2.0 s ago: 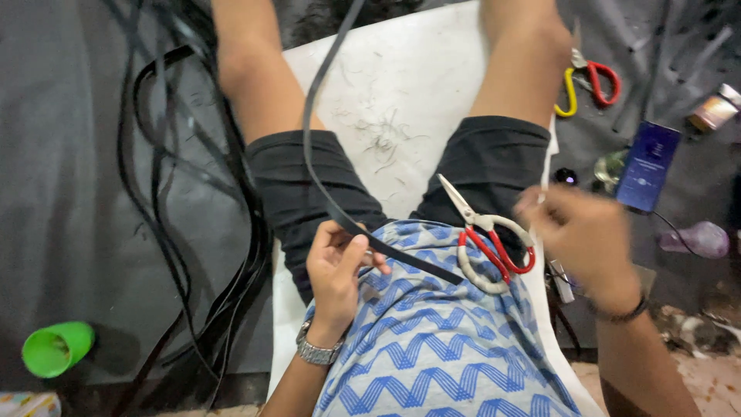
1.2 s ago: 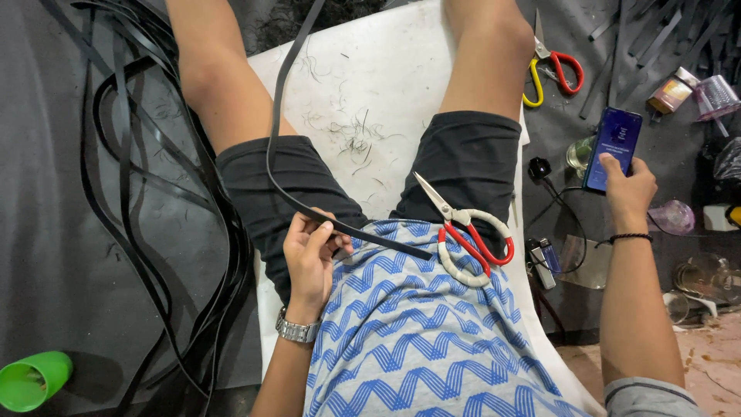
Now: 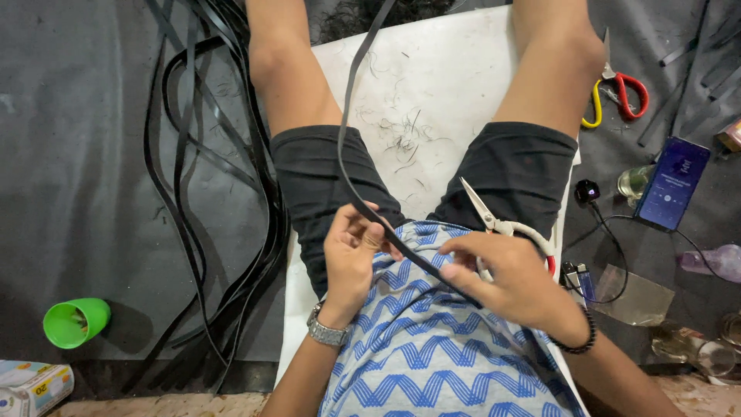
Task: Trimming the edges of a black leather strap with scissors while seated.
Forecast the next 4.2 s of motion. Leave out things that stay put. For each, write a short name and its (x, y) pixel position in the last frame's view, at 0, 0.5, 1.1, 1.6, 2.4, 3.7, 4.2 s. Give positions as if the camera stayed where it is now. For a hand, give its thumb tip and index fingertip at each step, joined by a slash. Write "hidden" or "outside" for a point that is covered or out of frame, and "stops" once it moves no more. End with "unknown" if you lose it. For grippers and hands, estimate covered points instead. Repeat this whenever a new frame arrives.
long black leather strap: (344, 174) (341, 183) (339, 187) (334, 192) (348, 193) (341, 191) (341, 188)
red and white handled scissors: (500, 229) (490, 229) (550, 231) (479, 302) (464, 290) (492, 273) (460, 288)
left hand: (377, 221)/(374, 206) (364, 222)/(362, 207) (372, 245)/(364, 230) (388, 242)/(377, 235) (404, 251)/(393, 240) (359, 222)/(357, 211) (389, 238)/(385, 237)
right hand: (448, 264)/(442, 248) (488, 252)/(491, 240) (517, 236)/(528, 215) (457, 302)/(461, 276) (448, 283)/(453, 268) (457, 280)/(454, 270) (451, 283)/(443, 264)

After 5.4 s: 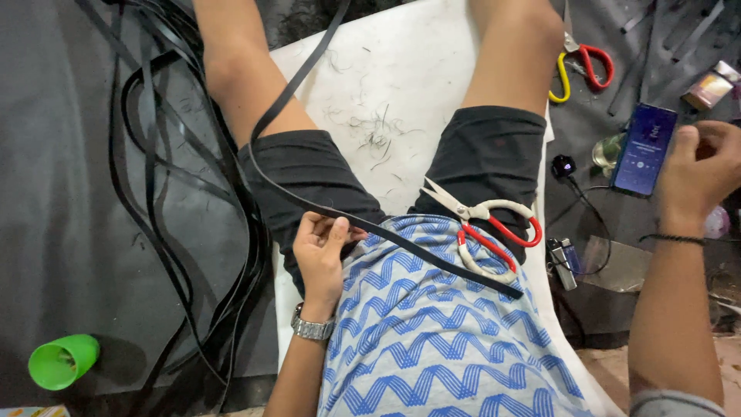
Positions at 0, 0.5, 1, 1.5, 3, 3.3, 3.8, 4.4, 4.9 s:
long black leather strap: (264, 177) (268, 177) (266, 176) (271, 184) (296, 195) (289, 192) stops
left hand: (344, 219)/(339, 219) (346, 214)/(342, 215) (345, 213)/(339, 215) (326, 213)/(333, 210) (323, 222)/(320, 221) (325, 216)/(323, 213) stops
right hand: (682, 129)/(689, 132) (646, 155)/(646, 165) (653, 154)/(657, 173) (614, 149)/(608, 144) (643, 138)/(651, 133) (673, 143)/(688, 144) (630, 142)/(666, 144) (630, 142)/(665, 144) (672, 126)/(710, 134)

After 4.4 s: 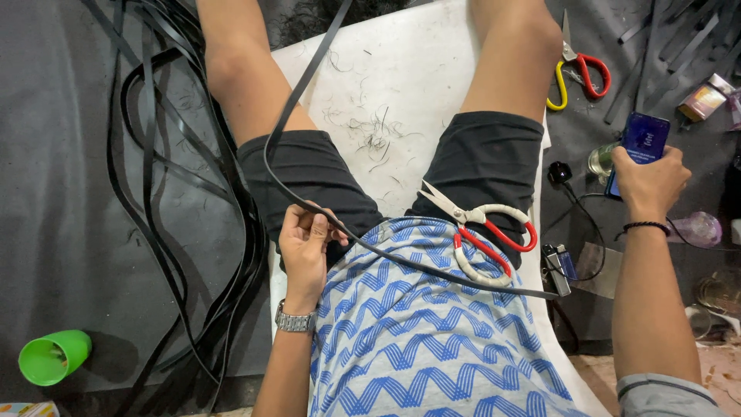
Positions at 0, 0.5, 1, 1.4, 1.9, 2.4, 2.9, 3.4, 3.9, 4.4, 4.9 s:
long black leather strap: (284, 188) (284, 189) (306, 198) (306, 198) (316, 199) (297, 203) (284, 207) (288, 207) (306, 207) (303, 206) (285, 210)
red and white handled scissors: (477, 228) (477, 228) (468, 228) (461, 229) (456, 256) (464, 245) (446, 293) (438, 289) (437, 286) (457, 263) (473, 263)
left hand: (321, 215)/(319, 211) (320, 215)/(319, 211) (333, 225)/(338, 221) (335, 230)/(337, 226) (345, 236)/(346, 231) (327, 235)/(329, 233) (328, 235)/(331, 233) (337, 241)/(337, 237) (355, 249)/(356, 243) (345, 240)/(352, 240) (370, 248)/(365, 240)
right hand: (621, 149)/(655, 152) (662, 134)/(698, 143) (483, 233)/(485, 193) (467, 244)/(461, 208) (440, 283)/(431, 236) (442, 260)/(442, 230) (423, 295)/(423, 269) (420, 283)/(428, 270) (424, 274)/(431, 264) (429, 270)/(426, 252) (433, 266)/(433, 254)

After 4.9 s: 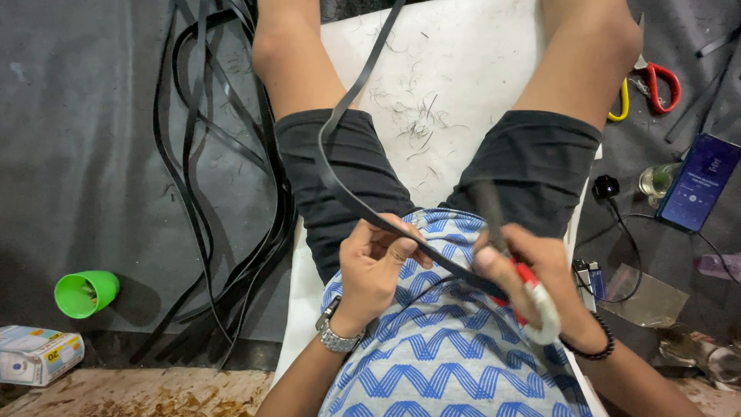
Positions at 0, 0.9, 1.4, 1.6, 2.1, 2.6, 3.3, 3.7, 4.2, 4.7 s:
long black leather strap: (333, 185) (330, 185) (331, 185) (331, 185) (348, 184) (353, 184) (342, 184) (370, 185) (370, 185) (380, 189)
red and white handled scissors: (518, 266) (484, 284) (484, 288) (487, 285) (483, 279) (499, 267) (490, 280) (476, 283) (471, 283) (482, 288)
left hand: (416, 236)/(410, 228) (414, 241)/(404, 233) (419, 244)/(404, 233) (421, 243)/(406, 230) (434, 249)/(411, 218) (440, 253)/(418, 223) (380, 219)/(378, 217) (406, 231)/(405, 229) (416, 241)/(401, 214) (410, 238)/(401, 215)
right hand: (475, 264)/(476, 252) (463, 282)/(475, 261) (469, 273)/(479, 269) (471, 274)/(479, 267) (476, 271)/(467, 255) (467, 265)/(464, 248) (463, 275)/(469, 251) (464, 277)/(459, 260) (463, 274)/(461, 260) (452, 276)/(454, 263)

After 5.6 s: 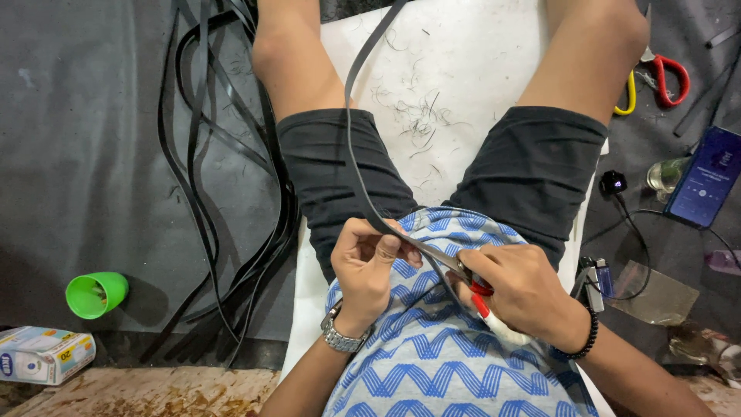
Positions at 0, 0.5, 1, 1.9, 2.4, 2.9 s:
long black leather strap: (357, 185) (371, 185) (364, 185) (333, 185) (350, 186) (370, 186)
left hand: (396, 231)/(396, 235) (412, 239)/(413, 241) (380, 219)/(385, 210) (399, 232)/(387, 220) (414, 241)/(402, 229) (426, 248)/(416, 236)

